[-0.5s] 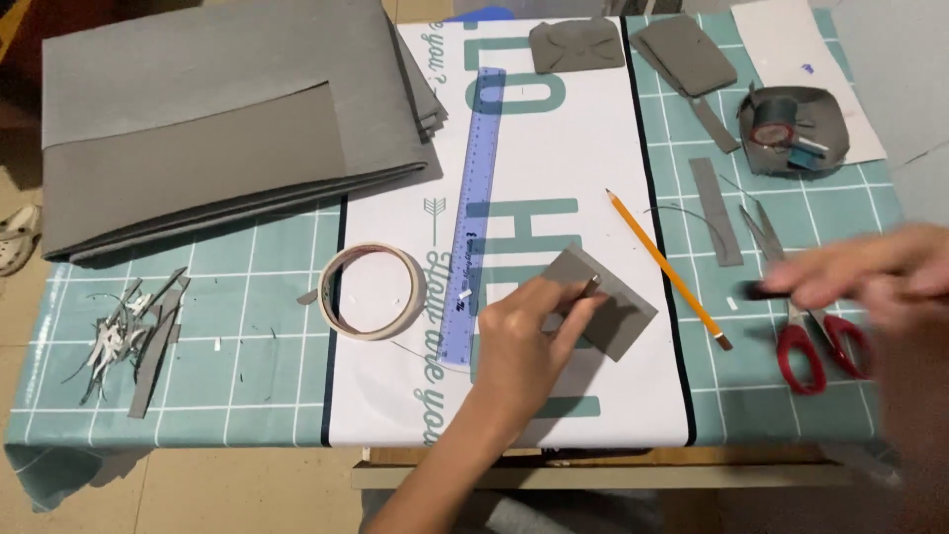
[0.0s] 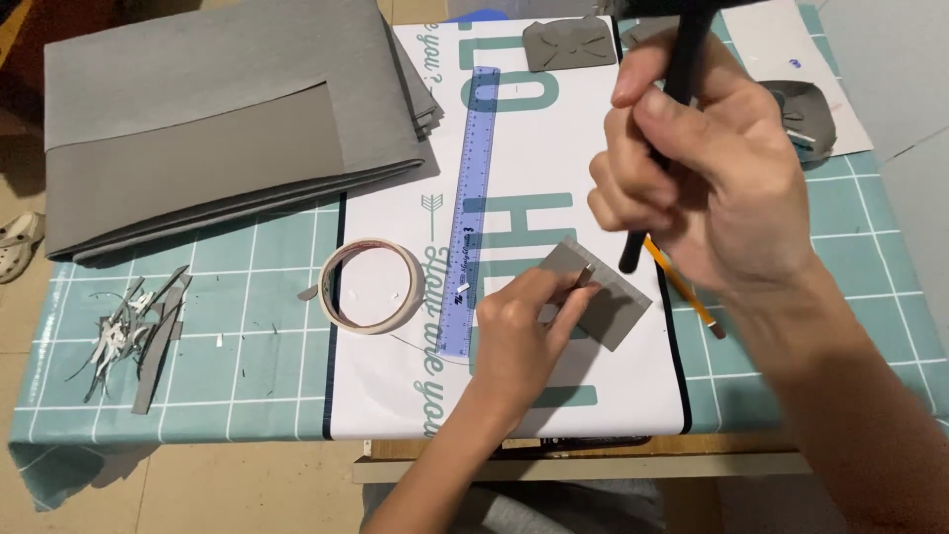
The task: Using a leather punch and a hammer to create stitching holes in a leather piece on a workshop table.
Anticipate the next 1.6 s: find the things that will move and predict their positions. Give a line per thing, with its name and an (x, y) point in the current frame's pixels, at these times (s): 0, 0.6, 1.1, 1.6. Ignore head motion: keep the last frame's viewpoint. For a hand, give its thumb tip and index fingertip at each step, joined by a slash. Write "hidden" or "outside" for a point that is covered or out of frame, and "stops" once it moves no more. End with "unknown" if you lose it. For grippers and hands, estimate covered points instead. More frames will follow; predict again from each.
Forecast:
black hammer: (681, 74) (768, 94) (783, 123) (749, 138)
right hand: (660, 100)/(626, 112) (700, 63)/(704, 193) (710, 92)/(718, 202) (658, 109)/(687, 221)

